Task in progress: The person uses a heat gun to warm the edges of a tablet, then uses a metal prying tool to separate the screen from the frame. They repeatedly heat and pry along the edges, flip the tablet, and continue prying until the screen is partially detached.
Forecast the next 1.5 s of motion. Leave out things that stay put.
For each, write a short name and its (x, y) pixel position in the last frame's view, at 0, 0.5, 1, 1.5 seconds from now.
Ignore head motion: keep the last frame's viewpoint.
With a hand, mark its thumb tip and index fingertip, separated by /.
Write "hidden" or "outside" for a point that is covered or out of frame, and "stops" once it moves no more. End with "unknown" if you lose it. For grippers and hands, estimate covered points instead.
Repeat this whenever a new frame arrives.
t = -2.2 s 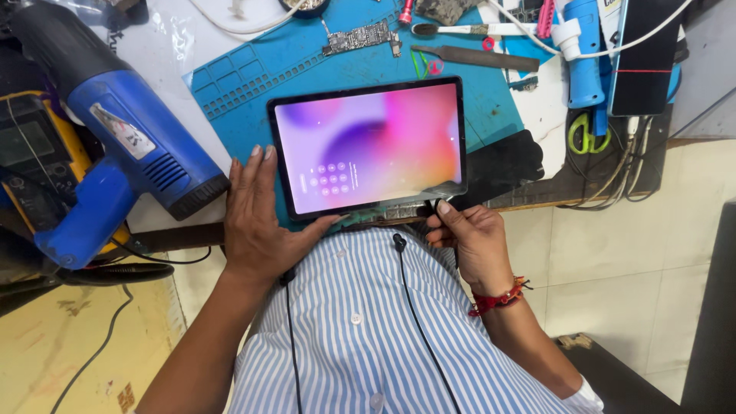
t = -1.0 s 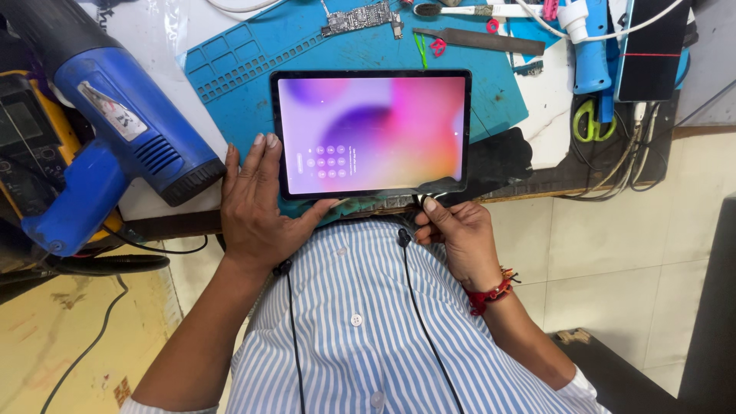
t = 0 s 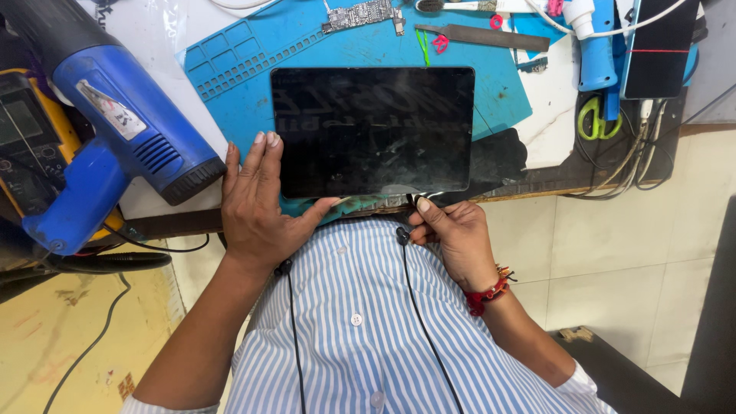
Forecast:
black tablet: (373, 131) (373, 131) (371, 129) (360, 109)
thin flexible metal prying strip: (422, 199) (422, 200) (436, 195) (416, 192)
left hand: (336, 203)/(276, 139) (338, 203)/(276, 139) (337, 199)/(275, 139) (338, 186)/(269, 136)

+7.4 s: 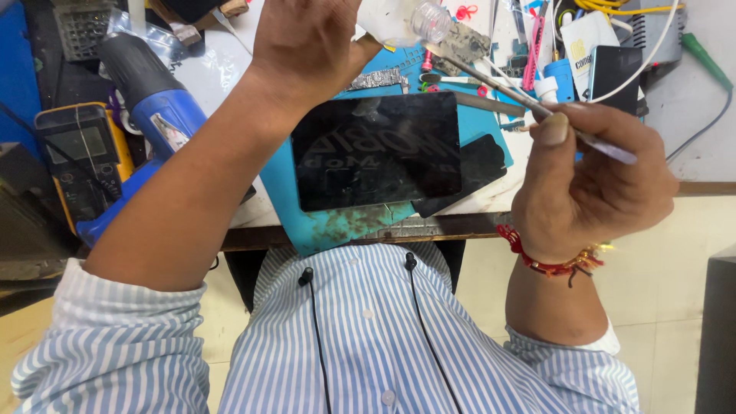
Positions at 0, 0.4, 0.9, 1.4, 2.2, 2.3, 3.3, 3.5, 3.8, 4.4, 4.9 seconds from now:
black tablet: (376, 152) (376, 152) (376, 152) (376, 152) (376, 152) (376, 152) (390, 164) (390, 166) (392, 168) (391, 174) (391, 174)
thin flexible metal prying strip: (527, 102) (481, 68) (504, 60) (508, 218) (494, 222) (504, 201) (443, 224) (445, 228) (452, 230) (462, 241) (461, 237)
right hand: (566, 115)/(581, 113) (485, 69)/(492, 57) (498, 59)/(506, 52) (547, 224)/(545, 220) (529, 224)/(528, 218) (539, 214)/(538, 209) (453, 227)/(444, 238) (443, 225)/(439, 238) (444, 233)/(438, 241) (447, 247)/(441, 254) (429, 241)/(423, 247)

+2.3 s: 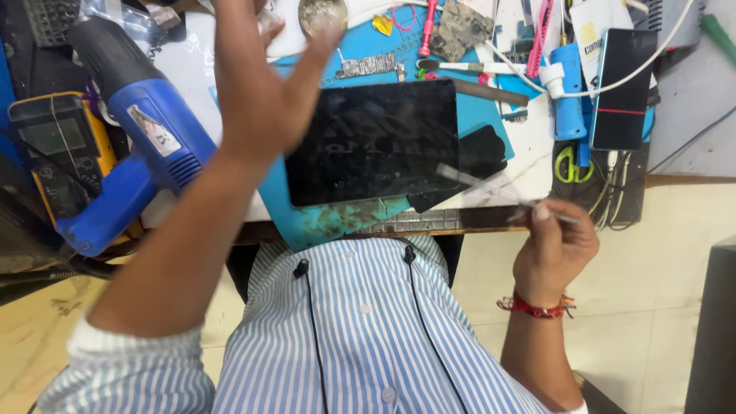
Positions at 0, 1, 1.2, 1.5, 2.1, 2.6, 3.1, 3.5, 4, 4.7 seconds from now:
black tablet: (369, 143) (387, 154) (388, 156) (390, 158) (389, 165) stops
thin flexible metal prying strip: (506, 193) (442, 215) (445, 219) (451, 221) (461, 232) (461, 228) (457, 228) (454, 230) (450, 230) (445, 230)
left hand: (318, 55)/(278, 17) (365, 225)/(301, 110) (364, 227)/(305, 109) (367, 227)/(305, 110) (366, 234)/(310, 115) (366, 234)/(312, 116) stops
right hand: (542, 207)/(542, 201) (452, 219)/(443, 229) (442, 216)/(438, 229) (443, 224)/(437, 232) (446, 238)/(439, 245) (428, 232)/(421, 238) (422, 233)/(417, 238) (419, 233)/(414, 238) (415, 233)/(408, 241) (409, 233)/(404, 236)

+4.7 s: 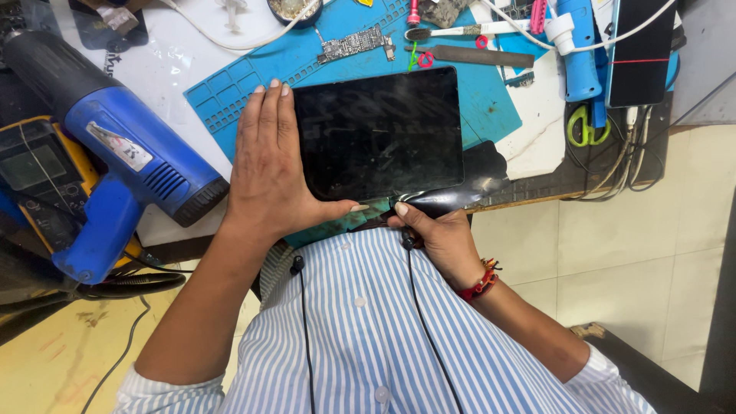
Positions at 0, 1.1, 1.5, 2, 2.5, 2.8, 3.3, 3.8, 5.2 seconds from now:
black tablet: (371, 135) (371, 135) (371, 135) (370, 133) (369, 131) (374, 134) (377, 135) (379, 134) (364, 120)
thin flexible metal prying strip: (439, 199) (436, 200) (434, 200) (431, 199) (425, 203) (428, 204) (441, 187) (440, 187) (431, 201)
left hand: (355, 207)/(282, 91) (355, 207)/(282, 92) (356, 207)/(282, 92) (355, 204)/(281, 92) (356, 209)/(284, 85) (356, 208)/(286, 85) (383, 219)/(356, 139) (377, 225)/(351, 142) (413, 220)/(405, 126)
right hand: (401, 206)/(397, 209) (395, 208)/(388, 220) (391, 209)/(385, 213) (389, 207)/(380, 211) (436, 208)/(429, 219) (427, 205)/(423, 218) (447, 183)/(435, 193) (445, 184)/(435, 190) (442, 218)/(449, 209)

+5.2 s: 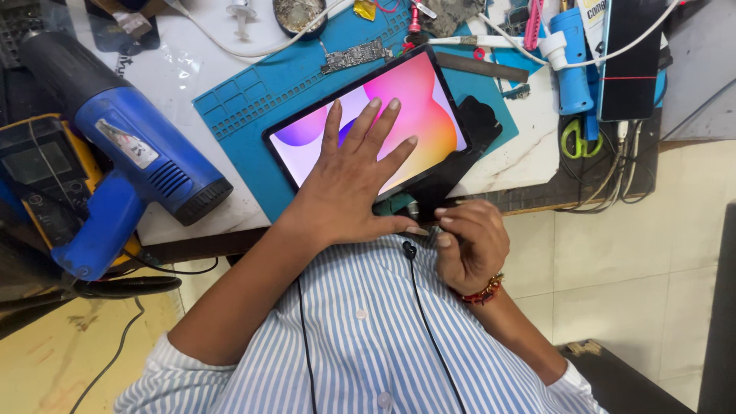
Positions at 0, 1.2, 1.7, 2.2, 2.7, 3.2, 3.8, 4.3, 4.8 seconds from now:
black tablet: (367, 130) (359, 116) stops
blue heat gun: (133, 141) (126, 147) (160, 183) (408, 250) (413, 250) (395, 260) (401, 251) (413, 246) (417, 244)
left hand: (412, 228)/(406, 137) (126, 250)/(69, 206) (154, 263)/(116, 227) (306, 378)/(273, 351) (314, 348)/(316, 318) (288, 217)/(276, 201) (282, 205)/(269, 194) stops
right hand: (441, 227)/(448, 219) (431, 219)/(441, 217) (394, 245)/(409, 239) (412, 285)/(436, 264) (420, 275)/(462, 253) (418, 288)/(449, 262) (451, 277)/(454, 262) (445, 266)/(462, 245) (457, 269)/(457, 249)

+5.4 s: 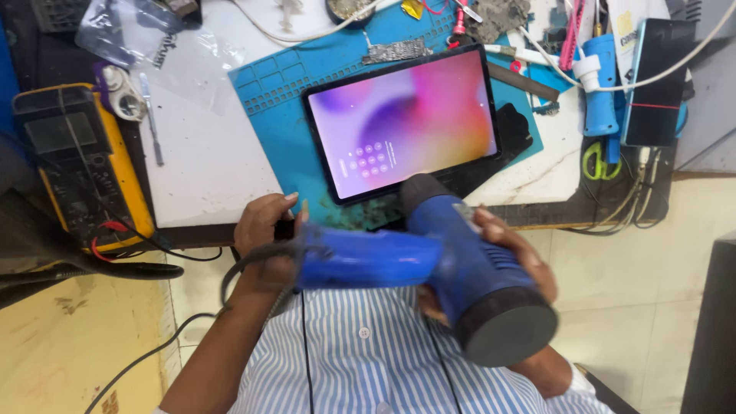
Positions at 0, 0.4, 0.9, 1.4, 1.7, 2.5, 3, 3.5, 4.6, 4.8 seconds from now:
blue heat gun: (458, 253) (462, 246) (411, 252) (418, 244) (412, 247) (414, 239) (423, 223) (461, 204) (251, 284) (190, 210)
left hand: (302, 211)/(292, 196) (305, 211)/(294, 196) (301, 210)/(293, 195) (302, 209)/(291, 192) (305, 212)/(296, 193) (311, 217)/(298, 199) (299, 398)/(306, 396) (300, 291)/(333, 238) (207, 337)/(206, 278) (156, 280)/(137, 229)
right hand: (478, 279)/(485, 249) (494, 250)/(453, 229) (447, 284)/(446, 233) (472, 238)/(459, 202) (407, 277)/(472, 224) (393, 267)/(465, 191) (395, 246)/(461, 173) (402, 222)/(499, 157) (279, 340)/(280, 288) (340, 307)/(347, 245)

